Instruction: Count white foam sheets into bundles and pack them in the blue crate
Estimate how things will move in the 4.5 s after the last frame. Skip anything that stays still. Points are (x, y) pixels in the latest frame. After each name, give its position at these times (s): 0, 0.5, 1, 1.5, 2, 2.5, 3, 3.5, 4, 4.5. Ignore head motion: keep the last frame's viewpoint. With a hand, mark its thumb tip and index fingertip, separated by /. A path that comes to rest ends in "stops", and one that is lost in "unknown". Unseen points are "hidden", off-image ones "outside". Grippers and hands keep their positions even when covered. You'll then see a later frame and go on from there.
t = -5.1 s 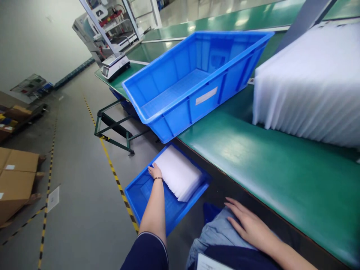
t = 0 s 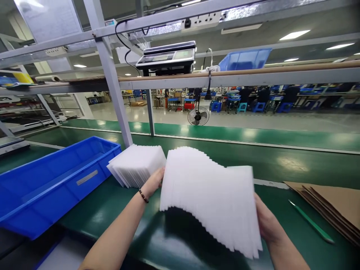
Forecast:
bundle of white foam sheets: (209, 197) (209, 204) (210, 203) (204, 223) (206, 226) (209, 228) (209, 229) (209, 229) (207, 228) (206, 227)
right hand: (241, 192)/(232, 186) (256, 201)/(246, 200) (280, 208)/(248, 197) (244, 212)/(238, 206) (244, 215)/(234, 209) (246, 211)/(237, 206) (246, 215)/(238, 205) (240, 213)/(236, 215) (241, 216)/(232, 201) (235, 219)/(232, 215)

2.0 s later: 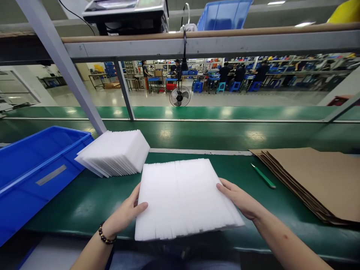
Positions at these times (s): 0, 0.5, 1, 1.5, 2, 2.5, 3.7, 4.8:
left hand: (147, 200)/(147, 181) (151, 207)/(143, 186) (150, 207)/(144, 188) (151, 206)/(144, 188) (151, 206)/(144, 188) (152, 206)/(145, 187) (151, 208)/(144, 185) (148, 209)/(143, 184)
right hand: (217, 182)/(209, 178) (219, 178)/(212, 175) (219, 182)/(213, 174) (214, 181)/(211, 183) (215, 183)/(208, 172) (210, 187)/(208, 184) (199, 195)/(199, 191) (186, 203)/(189, 199)

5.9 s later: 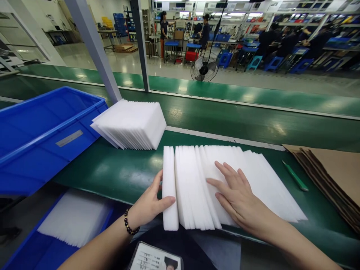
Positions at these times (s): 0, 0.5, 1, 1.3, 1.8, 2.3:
right hand: (216, 193)/(207, 179) (209, 194)/(209, 187) (197, 196)/(201, 192) (204, 195)/(199, 178) (189, 198)/(194, 190) (194, 195)/(196, 187)

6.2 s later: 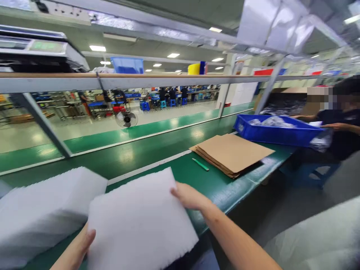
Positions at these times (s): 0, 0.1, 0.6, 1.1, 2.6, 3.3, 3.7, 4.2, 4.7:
bundle of white foam sheets: (139, 223) (136, 208) (141, 206) (133, 202) (138, 222) (140, 226) (139, 226) (137, 228) (135, 230)
right hand: (171, 187)/(168, 195) (186, 177)/(170, 184) (158, 178)/(161, 186) (182, 176)/(167, 185) (161, 184)/(154, 193) (161, 189)/(157, 188) (160, 192)/(157, 189) (157, 203)/(156, 199) (151, 211)/(155, 208)

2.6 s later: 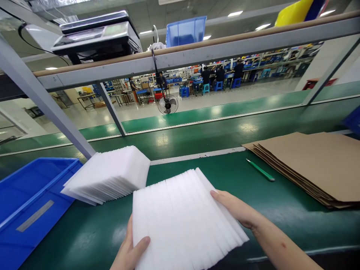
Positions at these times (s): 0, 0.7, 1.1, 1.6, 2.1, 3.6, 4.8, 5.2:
bundle of white foam sheets: (183, 221) (184, 226) (184, 225) (182, 227) (180, 228) (177, 226) stops
left hand: (145, 228)/(137, 212) (145, 229)/(136, 210) (144, 229)/(137, 208) (145, 230)/(137, 207) (144, 231)/(136, 208) (141, 234)/(135, 207) (138, 236)/(133, 207) (138, 237)/(133, 207)
right hand: (212, 189)/(201, 195) (211, 194)/(204, 189) (209, 198)/(204, 191) (205, 209)/(202, 202) (199, 217)/(201, 212) (189, 230)/(188, 218) (184, 234)/(183, 219) (171, 245)/(177, 232)

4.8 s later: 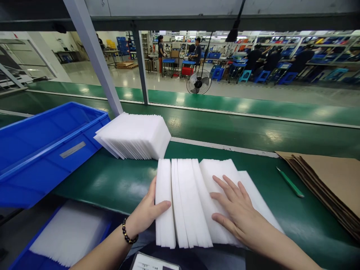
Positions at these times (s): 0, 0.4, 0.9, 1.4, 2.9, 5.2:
bundle of white foam sheets: (207, 203) (208, 203) (209, 201) (209, 200) (203, 198) (245, 196)
left hand: (169, 200)/(162, 174) (169, 200)/(161, 173) (168, 201)/(160, 173) (168, 201)/(160, 172) (163, 201)/(157, 171) (164, 208)/(170, 172)
right hand: (213, 214)/(209, 200) (200, 218)/(202, 209) (202, 215)/(198, 205) (200, 216)/(194, 197) (183, 214)/(175, 196) unknown

